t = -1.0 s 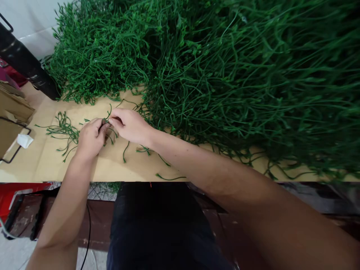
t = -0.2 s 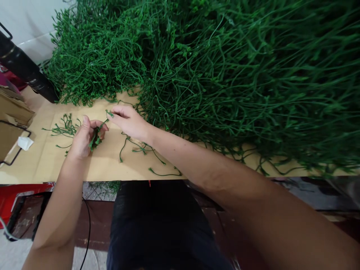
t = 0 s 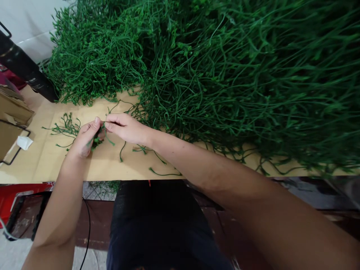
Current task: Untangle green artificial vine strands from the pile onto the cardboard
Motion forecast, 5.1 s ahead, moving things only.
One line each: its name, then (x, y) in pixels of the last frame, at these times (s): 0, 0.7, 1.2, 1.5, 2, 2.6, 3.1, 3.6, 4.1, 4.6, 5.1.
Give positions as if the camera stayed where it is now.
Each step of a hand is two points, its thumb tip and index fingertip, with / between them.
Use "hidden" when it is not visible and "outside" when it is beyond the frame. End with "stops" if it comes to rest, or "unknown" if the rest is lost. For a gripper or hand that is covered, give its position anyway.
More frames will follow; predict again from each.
small bunch of green artificial vine strands: (98, 135) (87, 137) (103, 128) (102, 129) (113, 127) (113, 127) (111, 125) (107, 130) (101, 122) (103, 128) (110, 129)
left hand: (102, 116)/(102, 134) (85, 113)/(90, 120) (105, 121)/(104, 116) (99, 121)/(104, 116) (115, 129)/(114, 125) (110, 127)/(109, 133) (110, 126)/(108, 133) (111, 133)/(115, 135) (101, 122)/(101, 130) (98, 119)/(109, 122) (106, 129)/(114, 125)
right hand: (103, 124)/(113, 130) (97, 150)/(100, 155) (135, 97)/(134, 93) (109, 129)/(111, 134) (117, 118)/(120, 124) (115, 114)/(119, 120) (117, 113)/(117, 116) (110, 132)/(110, 137) (124, 162)/(117, 161) (116, 121)/(117, 114) (112, 115)/(120, 120)

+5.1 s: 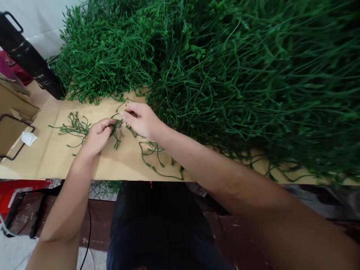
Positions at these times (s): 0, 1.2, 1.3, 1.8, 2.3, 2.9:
small bunch of green artificial vine strands: (117, 128) (108, 125) (108, 124) (106, 123) (114, 117) (113, 118)
right hand: (120, 114)/(128, 120) (122, 132)/(124, 136) (153, 96)/(159, 95) (103, 134)/(107, 126) (117, 112)/(123, 122) (123, 115)/(122, 122)

